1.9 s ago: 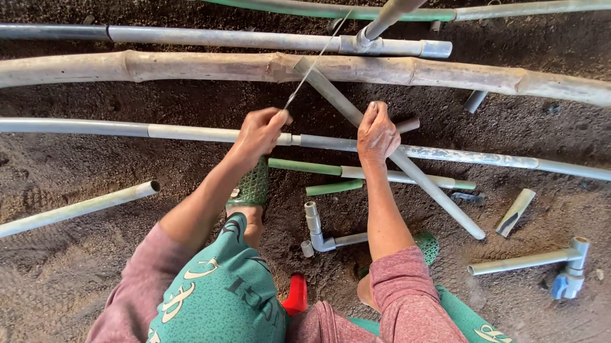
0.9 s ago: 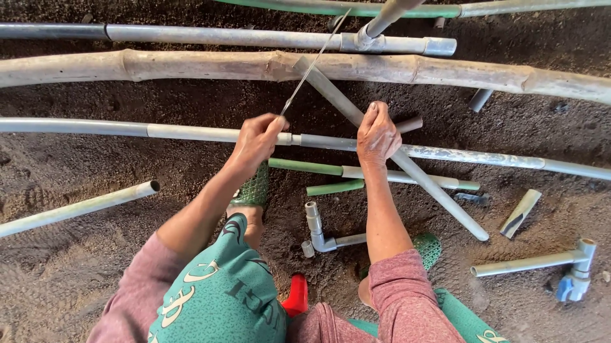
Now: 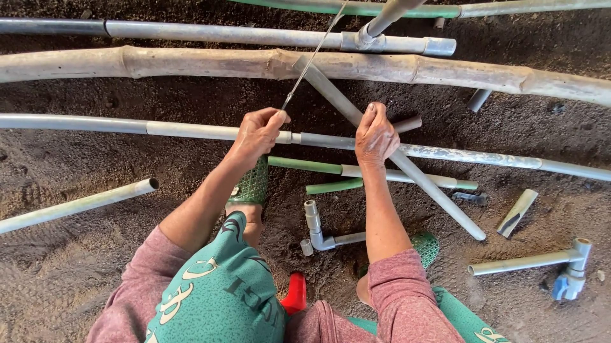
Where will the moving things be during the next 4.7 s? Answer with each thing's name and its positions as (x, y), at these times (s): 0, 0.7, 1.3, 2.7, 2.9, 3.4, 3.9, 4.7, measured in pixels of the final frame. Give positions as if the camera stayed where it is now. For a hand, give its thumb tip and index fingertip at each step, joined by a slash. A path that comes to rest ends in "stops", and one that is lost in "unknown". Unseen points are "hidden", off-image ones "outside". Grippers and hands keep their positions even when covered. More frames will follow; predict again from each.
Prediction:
thin metal hacksaw: (313, 57) (307, 73) (310, 65) (315, 56) (295, 85) (298, 82) (307, 67) (306, 72)
left hand: (282, 112)/(289, 121) (279, 125)/(286, 134) (278, 119)/(288, 126) (286, 110)/(290, 120) (267, 135)/(273, 147) (271, 131)/(277, 142) (279, 118)/(284, 130) (274, 121)/(281, 131)
right hand: (373, 104)/(369, 110) (373, 102)/(370, 111) (380, 96)/(380, 105) (387, 89)/(384, 97) stops

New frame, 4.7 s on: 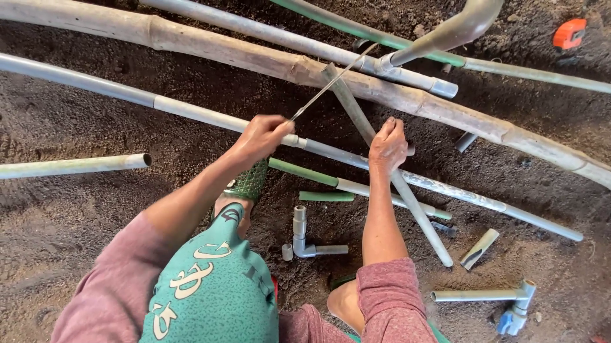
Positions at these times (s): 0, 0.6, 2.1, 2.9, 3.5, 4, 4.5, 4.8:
thin metal hacksaw: (331, 84) (332, 83) (332, 83) (335, 78) (336, 78) (327, 89) (332, 82) (348, 70)
left hand: (292, 122)/(293, 133) (293, 123)/(294, 132) (292, 125)/(294, 135) (297, 119)/(298, 131) (297, 119)/(298, 130) (287, 127)/(291, 137) (291, 122)/(295, 132) (305, 112)/(308, 122)
right hand: (392, 118)/(386, 125) (392, 118)/(386, 125) (393, 118)/(388, 124) (393, 117)/(386, 124) (393, 119)/(396, 116) (392, 120)/(410, 108) (396, 117)/(415, 105) (397, 117)/(416, 105)

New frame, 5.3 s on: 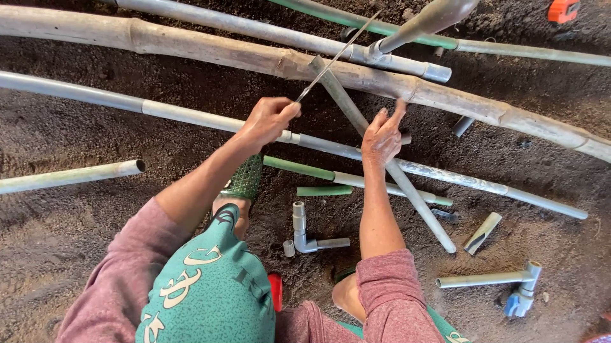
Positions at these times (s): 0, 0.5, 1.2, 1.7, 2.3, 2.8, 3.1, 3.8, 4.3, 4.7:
thin metal hacksaw: (336, 58) (339, 56) (326, 69) (334, 58) (328, 66) (333, 61) (321, 73) (339, 54) (335, 55) (323, 70)
left hand: (296, 106)/(299, 117) (296, 104)/(301, 112) (289, 115)/(292, 126) (295, 107)/(298, 118) (290, 112)/(295, 124) (293, 109)/(297, 120) (286, 118)/(290, 129) (296, 103)/(301, 113) (293, 106)/(299, 116) (285, 117)/(291, 127)
right hand: (386, 109)/(397, 100) (385, 108)/(384, 109) (384, 108)/(381, 110) (383, 108)/(381, 110) (383, 109)/(380, 112) stops

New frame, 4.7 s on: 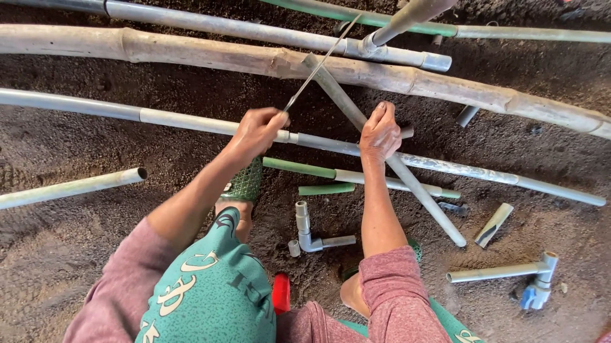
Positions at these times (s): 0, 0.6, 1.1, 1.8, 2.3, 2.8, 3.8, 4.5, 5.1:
thin metal hacksaw: (321, 64) (329, 55) (321, 65) (335, 50) (330, 54) (332, 51) (327, 57) (331, 52) (327, 58)
left hand: (284, 114)/(290, 124) (289, 104)/(295, 115) (283, 113)/(289, 124) (293, 102)/(298, 113) (289, 104)/(293, 114) (290, 102)/(293, 112) (285, 106)/(291, 116) (290, 104)/(294, 114) (287, 110)/(292, 120)
right hand: (384, 103)/(380, 106) (382, 103)/(379, 106) (380, 104)/(377, 109) (387, 104)/(382, 107) (347, 118)/(364, 110) stops

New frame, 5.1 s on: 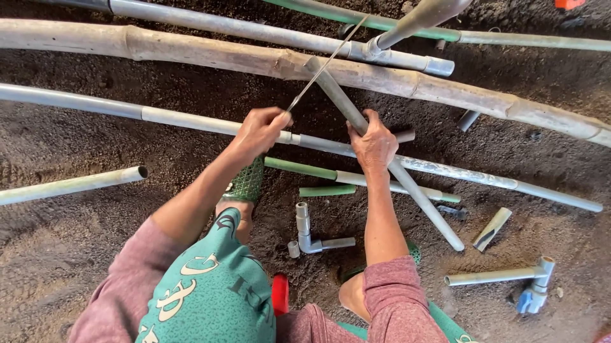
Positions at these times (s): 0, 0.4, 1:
medium-length grey PVC pipe: (388, 156) (386, 155) (388, 143)
left hand: (286, 115)/(291, 125) (287, 108)/(292, 118) (291, 98)/(294, 107)
right hand: (347, 124)/(364, 115) (346, 123)/(363, 114) (361, 121)/(370, 103)

